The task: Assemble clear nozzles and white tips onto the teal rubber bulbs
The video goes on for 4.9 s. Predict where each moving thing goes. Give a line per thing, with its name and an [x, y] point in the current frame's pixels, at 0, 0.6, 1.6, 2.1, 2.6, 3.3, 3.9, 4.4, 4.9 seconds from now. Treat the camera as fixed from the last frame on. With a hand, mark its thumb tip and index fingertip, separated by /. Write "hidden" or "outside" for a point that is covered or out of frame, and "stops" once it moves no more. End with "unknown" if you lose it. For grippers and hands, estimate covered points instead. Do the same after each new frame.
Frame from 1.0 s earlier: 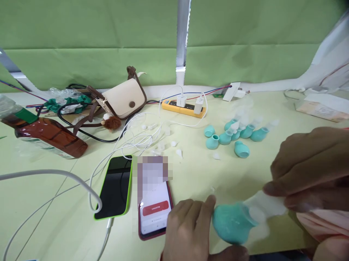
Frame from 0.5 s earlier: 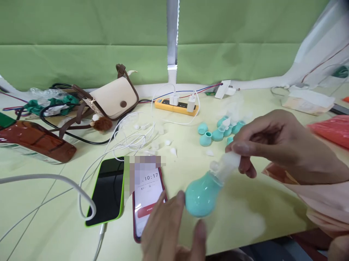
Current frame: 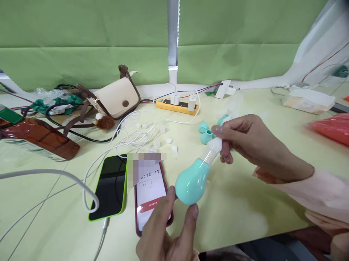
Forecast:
teal bulb with clear nozzle and white tip: [197, 176] [186, 211] [189, 129] stops
clear plastic nozzle: [156, 144] [156, 144] [156, 144] [156, 144] [152, 145] [174, 194] [188, 178] [194, 176] [192, 179]
right hand: [210, 136]/[226, 154] [196, 177]/[214, 191] [189, 114]/[196, 121] [212, 121]/[214, 124] [156, 149]/[153, 145] [207, 188]/[199, 175] [213, 176]/[214, 184] [206, 191]/[205, 183] [207, 192]/[204, 181]

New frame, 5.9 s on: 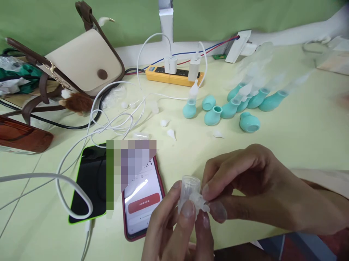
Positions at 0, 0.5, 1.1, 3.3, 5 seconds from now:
clear plastic nozzle: [190, 194] [191, 194] [191, 197] [199, 208] hidden
small white valve cap: [203, 204] [202, 205] [202, 208] [199, 217] hidden
right hand: [210, 215]/[202, 207] [209, 216]/[202, 202] [210, 226]/[202, 204] [210, 233]/[198, 203] unknown

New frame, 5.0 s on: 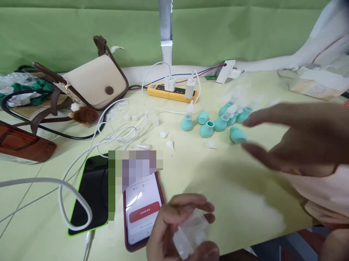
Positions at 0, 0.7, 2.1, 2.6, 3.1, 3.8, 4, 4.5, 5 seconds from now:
clear plastic nozzle: hidden [207, 218] hidden hidden hidden [203, 258] [193, 246] [190, 231] [189, 218]
small white valve cap: hidden hidden hidden hidden hidden [192, 260] [187, 240] [185, 227] [187, 224]
teal rubber bulb: [238, 135] [238, 135] [238, 136] [237, 154] [234, 213] hidden hidden hidden [216, 211]

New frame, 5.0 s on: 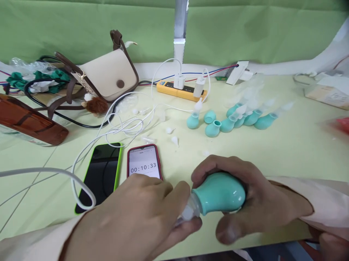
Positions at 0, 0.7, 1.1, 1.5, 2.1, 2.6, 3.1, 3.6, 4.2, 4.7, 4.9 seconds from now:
clear plastic nozzle: [190, 208] [191, 211] [193, 199] [189, 167] [199, 158] [186, 148] [193, 172] [192, 176] [194, 180] [192, 176] [192, 182]
small white valve cap: [188, 213] [190, 211] [194, 187] [197, 168] [205, 166] [185, 151] [193, 177] [192, 181] [195, 187] [191, 182] [192, 190]
teal rubber bulb: [221, 194] [231, 213] [224, 205] [205, 177] [191, 169] [157, 169] [163, 173] [162, 175] [164, 187] [160, 177] [160, 180]
white pointed tip: [207, 153] [207, 153] [207, 153] [208, 153] [208, 153] [208, 153] [222, 174] [212, 175] [212, 182] [212, 174] [212, 181]
left hand: [194, 216]/[176, 216] [207, 215]/[185, 225] [199, 181]/[176, 215] [199, 192]/[180, 188] [198, 175]/[199, 155] [183, 159]/[180, 154] [189, 184]/[194, 169] [186, 186]/[193, 176] [184, 185]/[199, 174] [185, 184]/[192, 175] [185, 194]/[191, 183]
right hand: [213, 241]/[201, 189] [226, 253]/[213, 216] [210, 226]/[209, 209] [196, 194]/[190, 176] [192, 194]/[189, 143] [213, 157]/[215, 155] [222, 186]/[227, 174] [223, 179]/[215, 173] [217, 189]/[215, 193] [219, 184]/[208, 175] [223, 192]/[211, 186]

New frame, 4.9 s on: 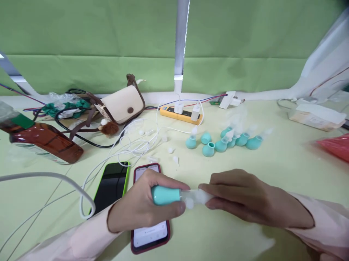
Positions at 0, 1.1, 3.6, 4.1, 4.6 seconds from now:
teal rubber bulb: [165, 195] [164, 208] hidden hidden [234, 152]
white pointed tip: [204, 196] [217, 202] hidden hidden hidden
left hand: [184, 207]/[189, 199] [187, 208]/[196, 194] [169, 164]/[173, 156] [169, 164]/[171, 156] [172, 165]/[186, 162]
right hand: [211, 203]/[205, 200] [226, 219]/[225, 213] unknown

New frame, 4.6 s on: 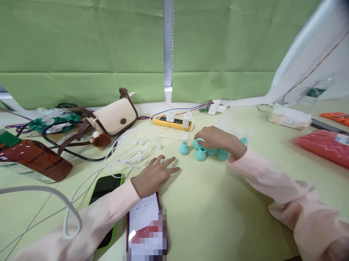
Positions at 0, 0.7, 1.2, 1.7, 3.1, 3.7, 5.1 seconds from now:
teal rubber bulb: [197, 144] [197, 137] [238, 236] hidden [194, 173] [196, 176] [196, 176]
white pointed tip: [170, 167] [172, 169] [195, 198] [189, 190] [162, 160] hidden hidden
clear plastic nozzle: hidden hidden hidden hidden [149, 163] [177, 173] [182, 164]
left hand: [168, 172]/[181, 169] [176, 173]/[178, 166] [197, 198]/[198, 187] [193, 190]/[193, 187] [152, 164]/[153, 158] [182, 173]/[177, 182] [185, 168]/[184, 161]

